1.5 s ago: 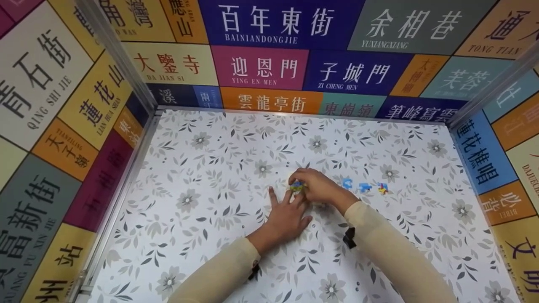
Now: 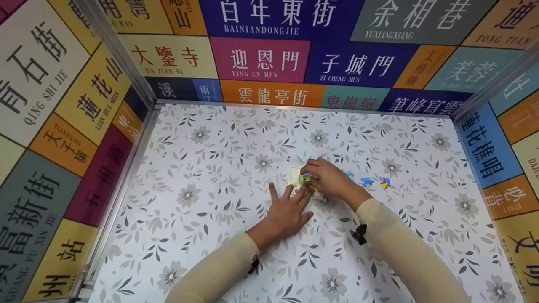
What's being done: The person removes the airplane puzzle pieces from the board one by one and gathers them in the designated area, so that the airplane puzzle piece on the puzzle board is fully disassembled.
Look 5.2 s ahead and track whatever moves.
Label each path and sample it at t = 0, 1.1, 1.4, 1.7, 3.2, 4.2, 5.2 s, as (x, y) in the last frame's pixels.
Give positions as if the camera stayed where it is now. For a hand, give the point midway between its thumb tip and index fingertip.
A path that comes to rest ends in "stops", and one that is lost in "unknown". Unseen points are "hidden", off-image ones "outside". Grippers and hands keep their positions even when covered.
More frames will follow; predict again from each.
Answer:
blue puzzle piece with yellow stripe: (306, 179) (347, 194) (349, 196) (349, 194) (349, 194) hidden hidden
right hand: (310, 172) (354, 189) (356, 192) (357, 193) (354, 194) (329, 180) (309, 176)

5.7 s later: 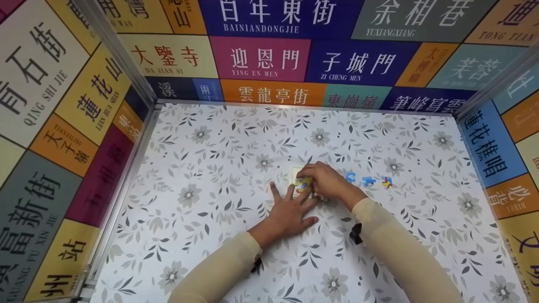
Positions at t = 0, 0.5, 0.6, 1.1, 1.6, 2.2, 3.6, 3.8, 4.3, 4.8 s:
yellow and blue puzzle piece: (305, 181) (305, 181) (305, 181) (306, 181) (306, 179) (317, 181) (359, 191) (364, 194) (369, 196) (371, 197)
right hand: (310, 176) (310, 174) (309, 174) (308, 175) (309, 171) (323, 173) (362, 183) (368, 185) (375, 193) (374, 194)

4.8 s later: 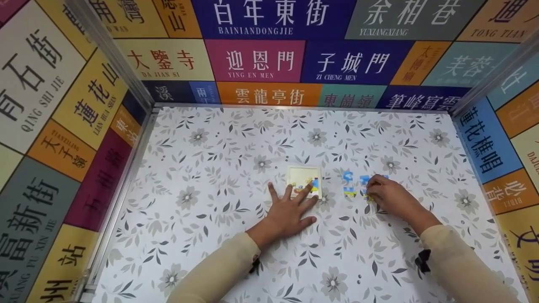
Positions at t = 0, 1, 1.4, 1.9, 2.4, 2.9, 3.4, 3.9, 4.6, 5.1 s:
right hand: (371, 192) (361, 183) (343, 174) (327, 175) (318, 178) (314, 180) (315, 180) (317, 180) (316, 180) (320, 178)

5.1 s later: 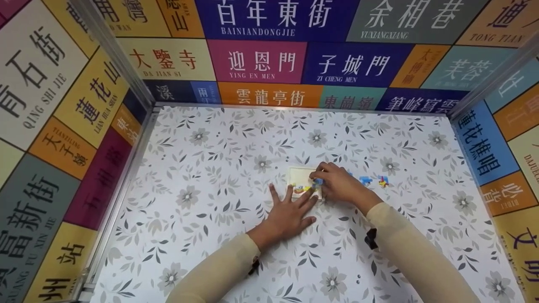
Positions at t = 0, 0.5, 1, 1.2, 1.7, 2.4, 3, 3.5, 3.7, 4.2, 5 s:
mostly blue puzzle piece: (318, 182) (331, 185) (346, 190) (351, 192) (365, 194) (384, 201) (385, 197) hidden hidden hidden (385, 196)
right hand: (320, 179) (333, 182) (348, 187) (354, 188) (367, 191) (387, 199) (388, 198) (389, 196) (387, 196) (372, 189) (327, 181)

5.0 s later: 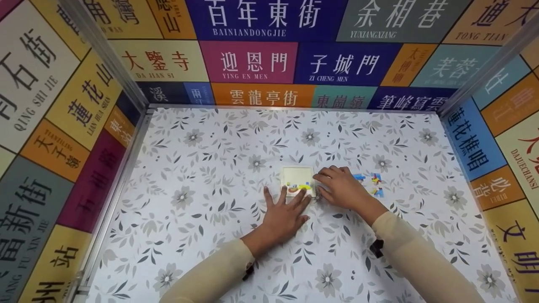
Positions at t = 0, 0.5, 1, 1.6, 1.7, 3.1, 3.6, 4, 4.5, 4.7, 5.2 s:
white and red puzzle piece: (291, 189) (291, 189) (291, 189) (290, 186) (289, 186) (290, 186) (298, 183) (315, 186) (334, 190) (339, 193) (344, 202)
right hand: (320, 179) (307, 182) (299, 181) (292, 183) (292, 183) (292, 181) (303, 178) (319, 180) (339, 184) (344, 187) (350, 198)

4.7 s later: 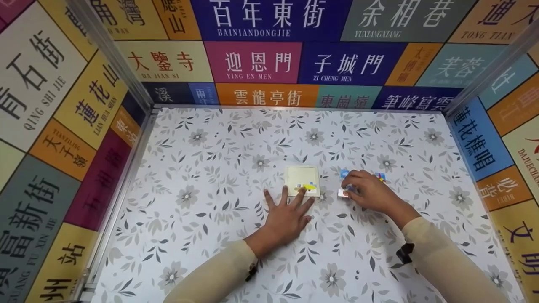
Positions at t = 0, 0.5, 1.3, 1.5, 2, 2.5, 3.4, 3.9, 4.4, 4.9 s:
white and red puzzle piece: (343, 193) (349, 202) (349, 207) (349, 208) (350, 209) (351, 209) hidden hidden hidden hidden
right hand: (348, 187) (355, 198) (354, 204) (354, 204) (354, 204) (353, 207) (324, 187) (305, 184) stops

